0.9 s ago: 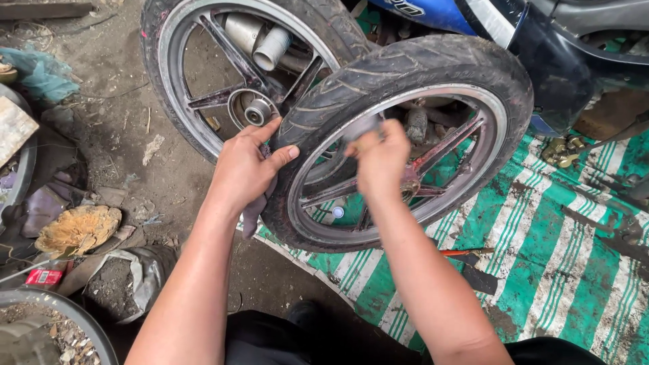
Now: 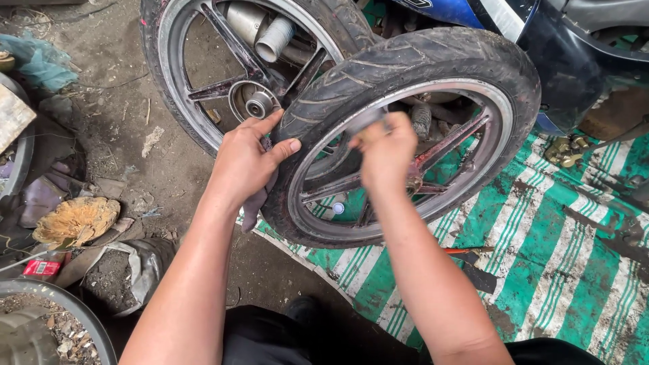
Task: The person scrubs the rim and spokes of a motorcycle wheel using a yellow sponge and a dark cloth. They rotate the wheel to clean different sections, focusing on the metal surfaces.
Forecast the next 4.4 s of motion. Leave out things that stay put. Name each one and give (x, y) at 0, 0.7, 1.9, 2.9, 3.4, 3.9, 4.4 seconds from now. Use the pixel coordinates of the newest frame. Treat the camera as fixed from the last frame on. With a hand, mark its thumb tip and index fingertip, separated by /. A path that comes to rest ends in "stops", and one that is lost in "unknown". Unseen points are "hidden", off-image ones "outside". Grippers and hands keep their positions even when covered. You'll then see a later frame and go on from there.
yellow sanding sponge: (367, 123) (379, 120) (354, 134) (312, 195) (470, 92) (464, 97) (465, 96)
dark purple-grey cloth: (255, 204) (252, 207) (256, 207) (256, 201) (261, 196) stops
right hand: (367, 125)/(372, 116) (378, 124)/(382, 121) (357, 137)/(355, 138) (303, 195)/(305, 196) (477, 85)/(485, 92) (475, 94)/(485, 97) (476, 86)/(479, 94)

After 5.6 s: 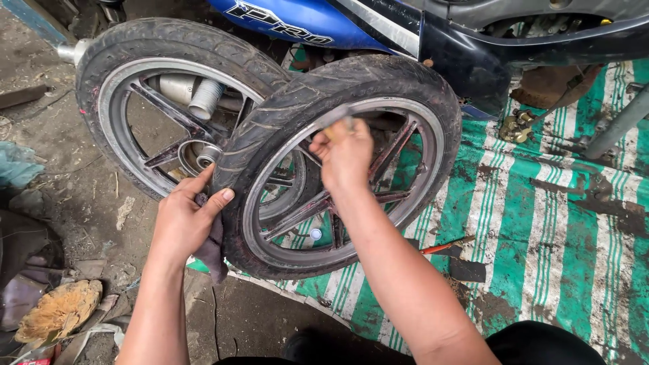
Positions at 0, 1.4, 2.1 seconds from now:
yellow sanding sponge: (336, 121) (349, 106) (349, 165)
right hand: (338, 115)/(342, 120) (351, 100)/(356, 114) (355, 154)/(360, 153)

